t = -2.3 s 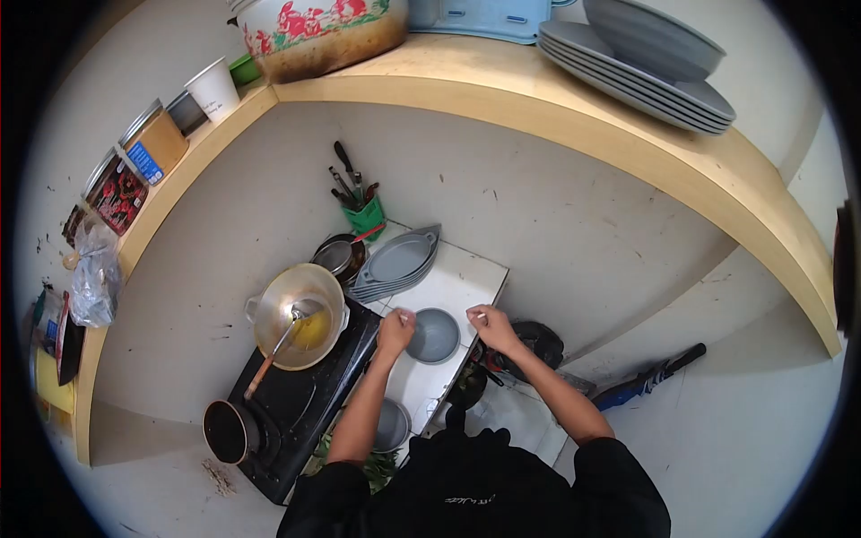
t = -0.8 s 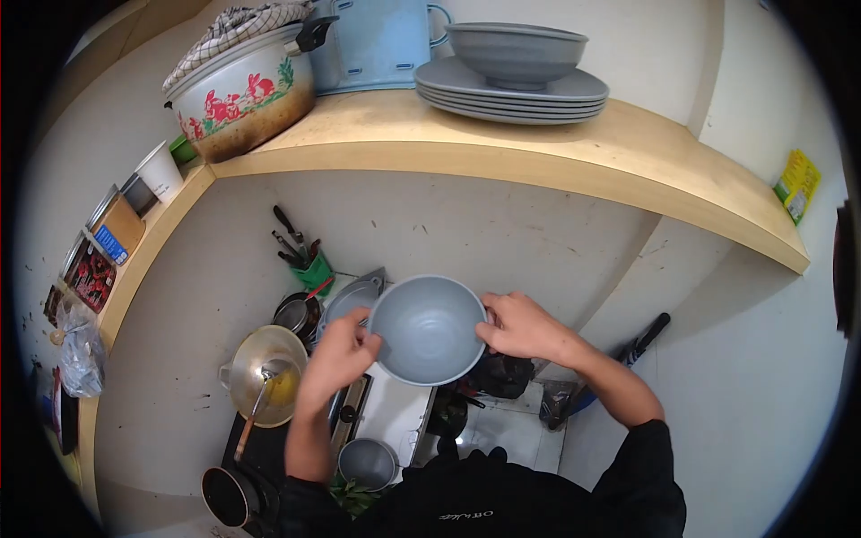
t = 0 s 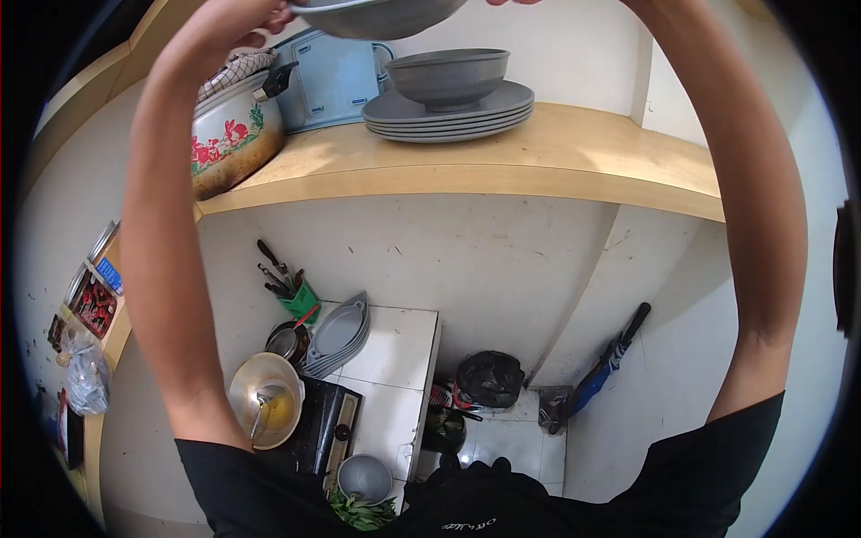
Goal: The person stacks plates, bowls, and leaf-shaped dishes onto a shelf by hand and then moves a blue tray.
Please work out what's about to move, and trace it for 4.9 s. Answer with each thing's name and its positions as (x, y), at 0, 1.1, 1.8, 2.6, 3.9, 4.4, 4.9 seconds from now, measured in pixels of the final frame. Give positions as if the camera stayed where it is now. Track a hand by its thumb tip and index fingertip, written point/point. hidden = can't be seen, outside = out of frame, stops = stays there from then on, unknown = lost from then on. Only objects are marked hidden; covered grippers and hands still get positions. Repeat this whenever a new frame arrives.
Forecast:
gray round bowl: (378, 13) (448, 48) (472, 40) stops
gray oval dish with handles: (339, 327) (339, 327) (339, 327) (334, 328) (381, 341) (395, 350) (392, 352)
left hand: outside/(304, 7) (394, 48)/(376, 65) (272, 252)/(275, 251) (331, 348)/(336, 360) (327, 351)/(329, 366) (335, 353)/(337, 355) (343, 359)/(344, 360)
right hand: outside (505, 39)/(506, 52) (444, 267)/(435, 257) (352, 307)/(354, 296) (408, 309)/(409, 316) (420, 319)/(422, 326) (418, 323)/(419, 330)

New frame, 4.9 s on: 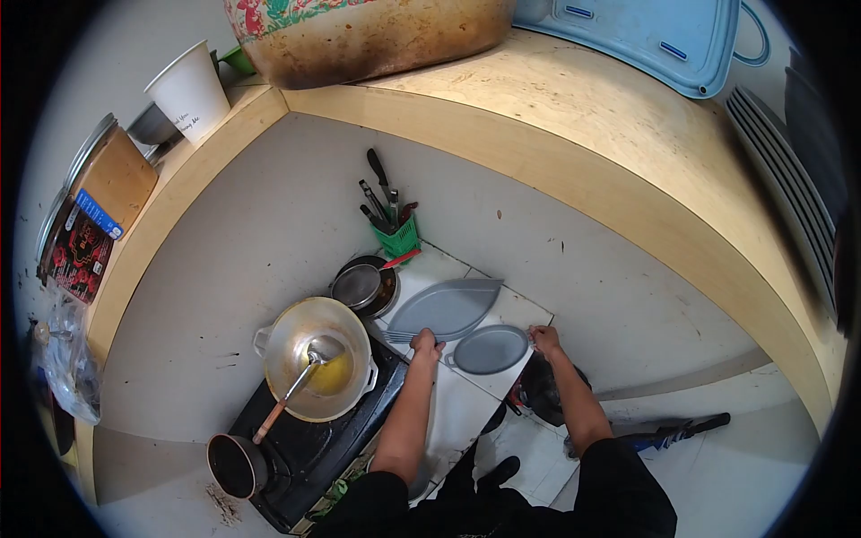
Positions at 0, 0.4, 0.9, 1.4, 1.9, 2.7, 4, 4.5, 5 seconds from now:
gray oval dish with handles: (490, 348) (494, 357) (482, 367) (476, 388) (461, 395) stops
gray leaf-shaped dish: (445, 308) (452, 314) (465, 310) (466, 311) (467, 324) (469, 325) (612, 389) (752, 497) hidden
left hand: (427, 328)/(426, 327) (435, 332)/(429, 330) (445, 324)/(443, 324) (446, 323)/(443, 322) (444, 335)/(442, 334) (409, 320)/(399, 318) (551, 395)/(555, 390) unknown
right hand: (529, 322)/(527, 330) (532, 327)/(530, 332) (519, 340)/(518, 344) (505, 349)/(505, 352) (486, 357)/(488, 357) (528, 317)/(530, 313) (703, 400)/(695, 400) unknown

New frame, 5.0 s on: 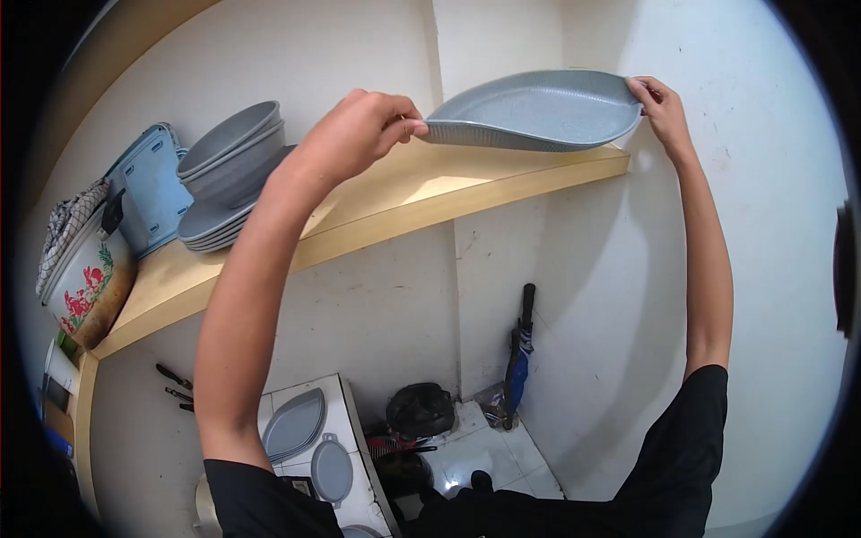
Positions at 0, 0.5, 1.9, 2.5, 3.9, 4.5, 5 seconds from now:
gray leaf-shaped dish: (534, 112) (486, 124) (470, 140) stops
gray leaf-shaped dish: (295, 424) (295, 424) (295, 424) (295, 424) (284, 402) (373, 360) (527, 303)
left hand: (424, 119)/(416, 121) (388, 124)/(381, 129) (277, 379)/(276, 368) (257, 453)/(257, 455) (249, 425)/(258, 436) (305, 388)/(296, 368) (417, 365)/(419, 350)
right hand: (630, 79)/(627, 80) (571, 97)/(573, 99) (391, 333)/(392, 326) (303, 387)/(304, 380) (318, 362)/(319, 361) (446, 307)/(447, 308) (640, 239)/(636, 243)

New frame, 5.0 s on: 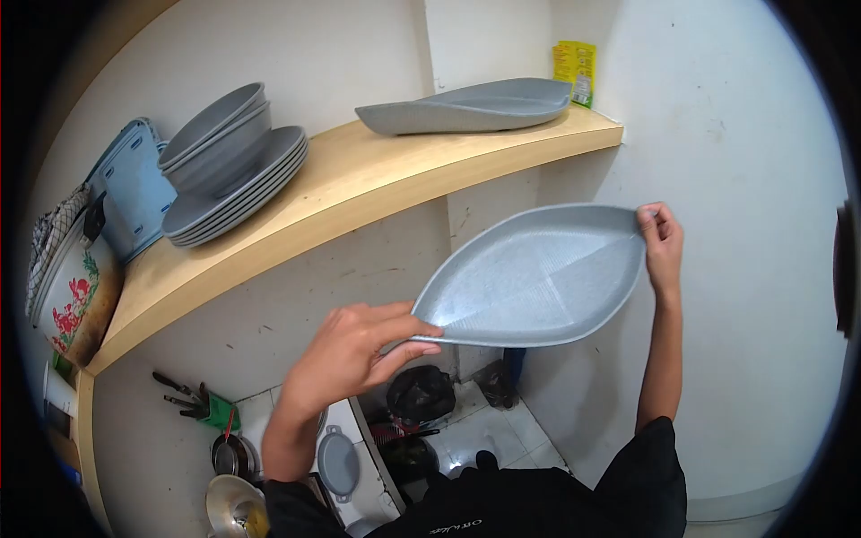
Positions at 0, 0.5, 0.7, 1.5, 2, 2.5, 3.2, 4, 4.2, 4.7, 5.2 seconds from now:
gray leaf-shaped dish: (533, 276) (546, 69) (509, 60) (475, 88) (474, 93) (464, 99) stops
gray leaf-shaped dish: (296, 423) (296, 423) (296, 423) (296, 423) (296, 423) (296, 423) (296, 423) (295, 421) (295, 422) (285, 410) (329, 375)
left hand: (428, 347)/(429, 331) (429, 69)/(407, 64) (407, 68)/(388, 67) (383, 92)/(366, 96) (378, 92)/(370, 104) (353, 76)/(347, 73) (236, 423)/(238, 421) (264, 455)/(267, 456) (263, 454)/(266, 455) (257, 448)/(259, 445) (280, 418)/(277, 413)
right hand: (641, 208)/(637, 213) (661, 60)/(655, 64) (611, 41)/(610, 44) (563, 64)/(564, 66) (559, 70)/(560, 73) (565, 72)/(564, 72) (373, 337)/(373, 336) (313, 383)/(312, 378) (312, 382)/(312, 379) (304, 366)/(305, 364) (369, 321)/(371, 322)

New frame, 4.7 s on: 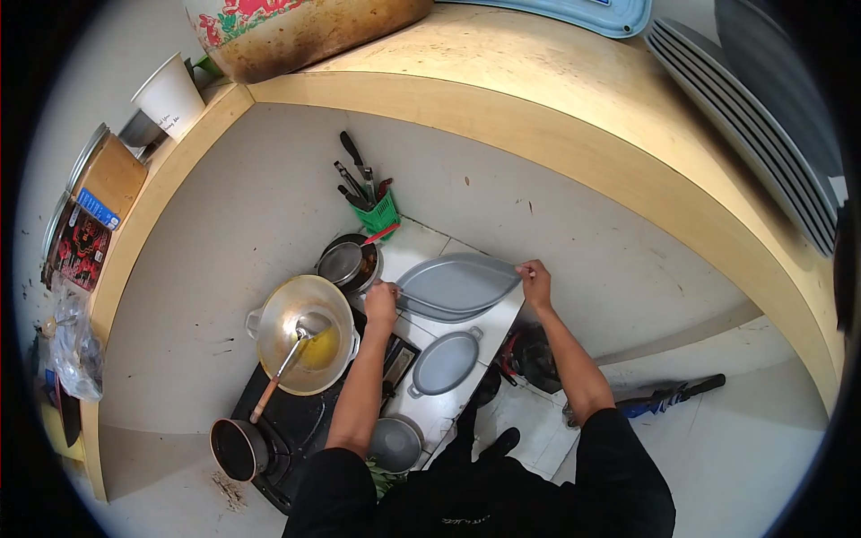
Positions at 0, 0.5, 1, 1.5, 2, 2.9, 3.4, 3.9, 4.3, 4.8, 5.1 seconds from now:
gray leaf-shaped dish: (457, 282) (554, 322) (720, 443) hidden hidden hidden hidden hidden hidden hidden hidden
gray leaf-shaped dish: (441, 312) (441, 312) (441, 312) (441, 312) (441, 312) (441, 312) (441, 312) (441, 312) (441, 312) (452, 295) (452, 295)
left hand: (394, 291)/(398, 289) (477, 326)/(479, 318) (654, 458)/(672, 453) unknown
right hand: (518, 266)/(521, 265) (631, 314)/(628, 314) (778, 452)/(781, 452) unknown

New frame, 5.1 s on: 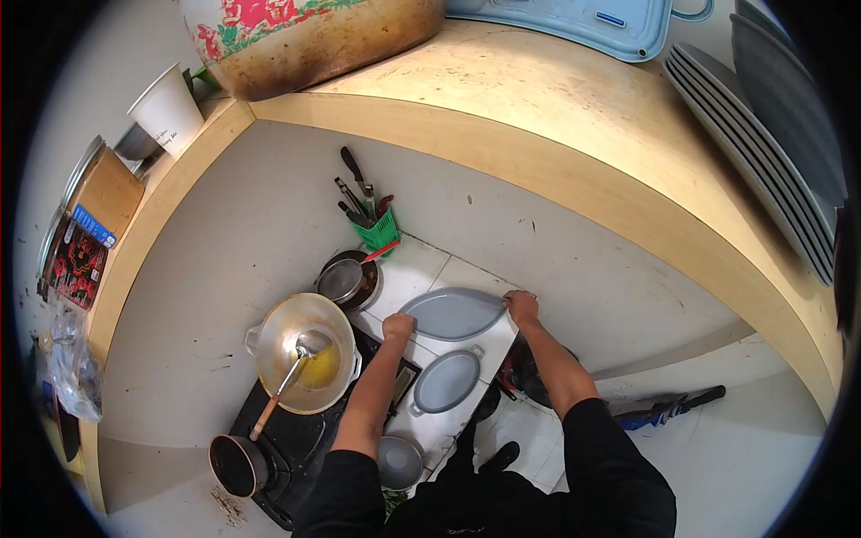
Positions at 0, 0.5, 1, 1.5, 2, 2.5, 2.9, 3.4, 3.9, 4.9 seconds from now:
gray leaf-shaped dish: (453, 313) (454, 312) (468, 302) (581, 360) (728, 484) hidden hidden hidden hidden hidden
left hand: (405, 319)/(406, 321) (404, 319)/(404, 321) (411, 309)/(411, 310) (515, 359)/(513, 348) (675, 472)/(683, 466) unknown
right hand: (503, 300)/(504, 293) (504, 296)/(503, 291) (527, 284)/(526, 282) (643, 356)/(641, 355) (763, 488)/(758, 487) unknown

